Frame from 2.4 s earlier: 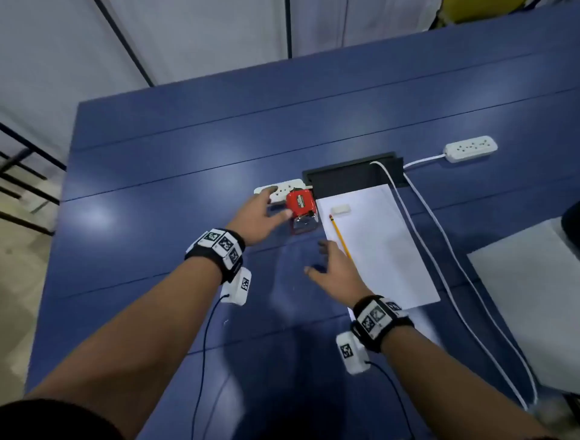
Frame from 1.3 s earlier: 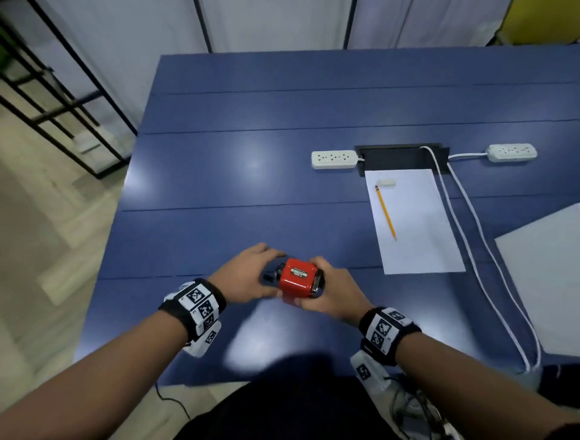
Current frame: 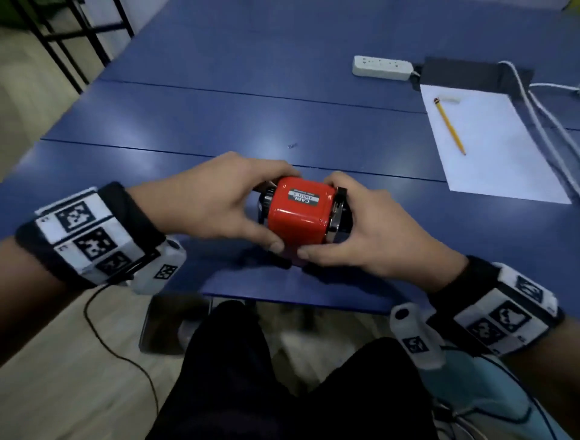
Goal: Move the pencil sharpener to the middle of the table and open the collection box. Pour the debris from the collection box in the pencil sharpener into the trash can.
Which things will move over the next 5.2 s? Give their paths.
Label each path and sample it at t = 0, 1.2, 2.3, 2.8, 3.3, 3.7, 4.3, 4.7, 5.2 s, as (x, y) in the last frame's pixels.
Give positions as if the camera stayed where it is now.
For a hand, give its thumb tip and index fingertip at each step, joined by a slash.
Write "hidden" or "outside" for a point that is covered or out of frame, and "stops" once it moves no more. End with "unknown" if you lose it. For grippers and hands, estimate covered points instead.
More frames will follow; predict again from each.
red pencil sharpener: (302, 214) (305, 222) (301, 226) (302, 223) (301, 223) (301, 221) (304, 218) (313, 185) (331, 170)
clear plastic collection box: hidden hidden hidden (327, 264) (326, 267) (327, 266) (340, 274) (367, 269) (357, 266)
left hand: (282, 251)/(302, 188) (281, 254)/(276, 232) (275, 256)/(268, 191) (337, 243)/(332, 201) (327, 236)/(334, 203) (326, 237)/(334, 203) (319, 257)/(333, 200) (325, 220)/(331, 158) (350, 200)/(346, 122)
right hand: (302, 259)/(316, 205) (289, 261)/(318, 211) (308, 297)/(342, 218) (299, 269)/(335, 225) (301, 267)/(338, 240) (289, 271)/(340, 219) (322, 284)/(360, 250) (356, 280)/(390, 241) (342, 285)/(377, 236)

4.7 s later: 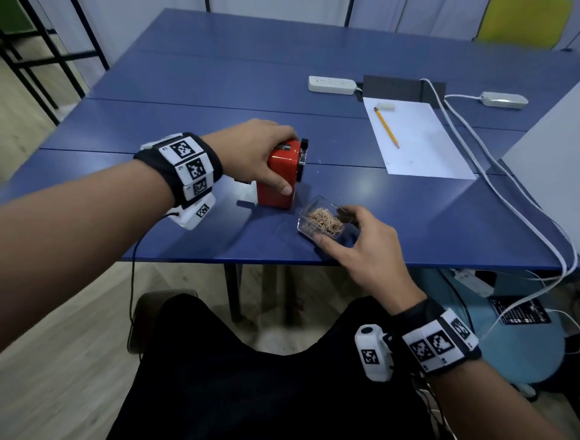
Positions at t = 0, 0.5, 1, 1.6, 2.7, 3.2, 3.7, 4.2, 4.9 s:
red pencil sharpener: (281, 173) (295, 162) (296, 163) (296, 163) (296, 163) (296, 163) hidden hidden hidden
clear plastic collection box: (323, 222) (315, 223) (305, 226) (220, 257) (125, 320) (139, 314) (165, 309) (171, 316) (168, 321)
left hand: (290, 193)/(292, 148) (308, 178)/(301, 122) (293, 245)/(288, 185) (210, 282)/(209, 230) (103, 352)/(103, 290) (104, 325)/(93, 297) (135, 336)/(119, 343) (141, 354)/(140, 348) (126, 364)/(134, 355)
right hand: (317, 234)/(341, 207) (307, 241)/(332, 205) (301, 244)/(317, 204) (222, 282)/(225, 227) (137, 304)/(135, 312) (147, 301)/(149, 308) (170, 300)/(172, 307) (175, 311)/(182, 311) (171, 328)/(177, 313)

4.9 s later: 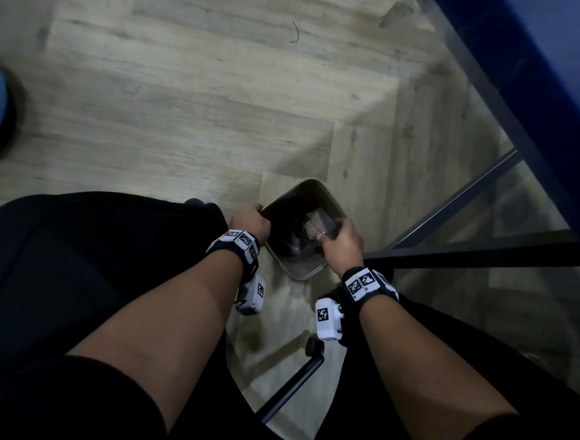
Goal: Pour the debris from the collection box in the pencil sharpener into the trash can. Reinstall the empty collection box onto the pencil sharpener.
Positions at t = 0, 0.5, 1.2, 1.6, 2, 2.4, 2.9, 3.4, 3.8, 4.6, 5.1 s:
clear plastic collection box: (321, 225) (317, 226) (314, 228) (305, 228) (299, 229) (304, 232) (308, 228) (301, 228) (311, 227) (363, 250) outside
left hand: (261, 225)/(269, 218) (261, 224)/(267, 220) (261, 224)/(268, 220) (261, 224)/(267, 219) (261, 224)/(267, 220) (262, 224)/(268, 219) (263, 226)/(269, 221) (261, 225)/(268, 219) (261, 226)/(266, 222) (336, 251)/(349, 197) outside/(575, 423)
right hand: (319, 236)/(333, 226) (319, 242)/(329, 229) (315, 244)/(324, 229) (316, 246)/(318, 229) (320, 247)/(312, 232) (311, 246)/(316, 229) (319, 228)/(324, 224) (317, 247)/(314, 225) (317, 246)/(322, 230) (386, 242)/(370, 254) outside/(532, 426)

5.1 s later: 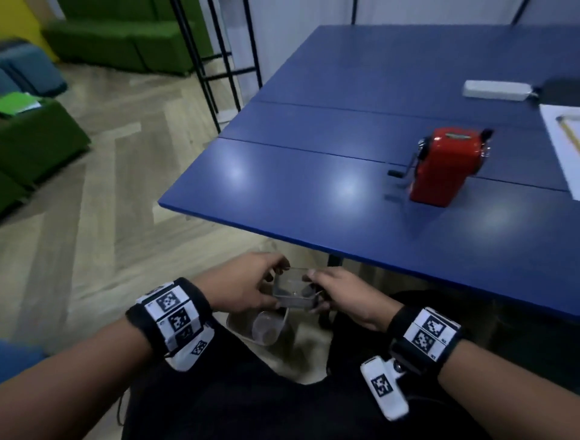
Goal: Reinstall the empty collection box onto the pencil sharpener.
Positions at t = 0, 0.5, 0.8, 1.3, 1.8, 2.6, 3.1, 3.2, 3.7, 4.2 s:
red pencil sharpener: (447, 166) (447, 166) (447, 166) (454, 166) (453, 185) (444, 201) (443, 202) (443, 203) (448, 196) (443, 197)
clear plastic collection box: (295, 288) (392, 277) (456, 266) (504, 278) (501, 280) (462, 236) (454, 236) (455, 235) stops
left hand: (281, 303)/(287, 270) (371, 297)/(381, 250) (424, 277)/(447, 227) (449, 185)/(461, 142) (413, 179)/(479, 179) (401, 191)/(467, 192) (402, 194)/(468, 194) (403, 195)/(469, 195) (464, 148)/(468, 158) (466, 151)/(456, 163)
right hand: (308, 271)/(301, 285) (405, 309)/(410, 249) (463, 297)/(482, 250) (505, 303)/(535, 269) (499, 305)/(533, 275) (442, 251)/(491, 246) (434, 251)/(481, 246) (433, 247)/(481, 242) (431, 245)/(476, 239) (428, 235)/(472, 230)

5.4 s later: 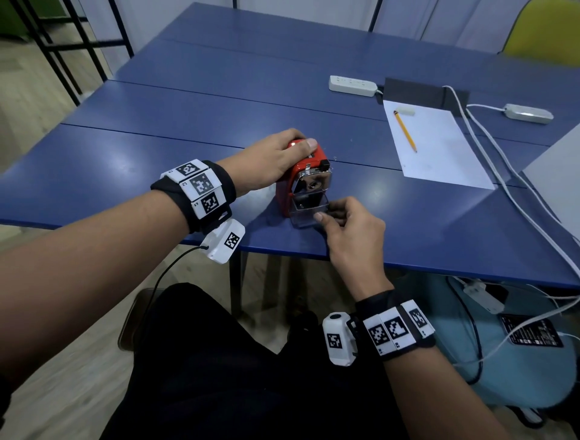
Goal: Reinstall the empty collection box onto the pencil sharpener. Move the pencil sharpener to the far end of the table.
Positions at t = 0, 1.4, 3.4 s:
red pencil sharpener: (304, 181) (304, 182) (374, 85)
left hand: (316, 138)/(311, 149) (319, 137)/(313, 151) (250, 250)/(234, 223)
right hand: (321, 214)/(328, 209) (300, 209)/(317, 172) (363, 93)/(399, 80)

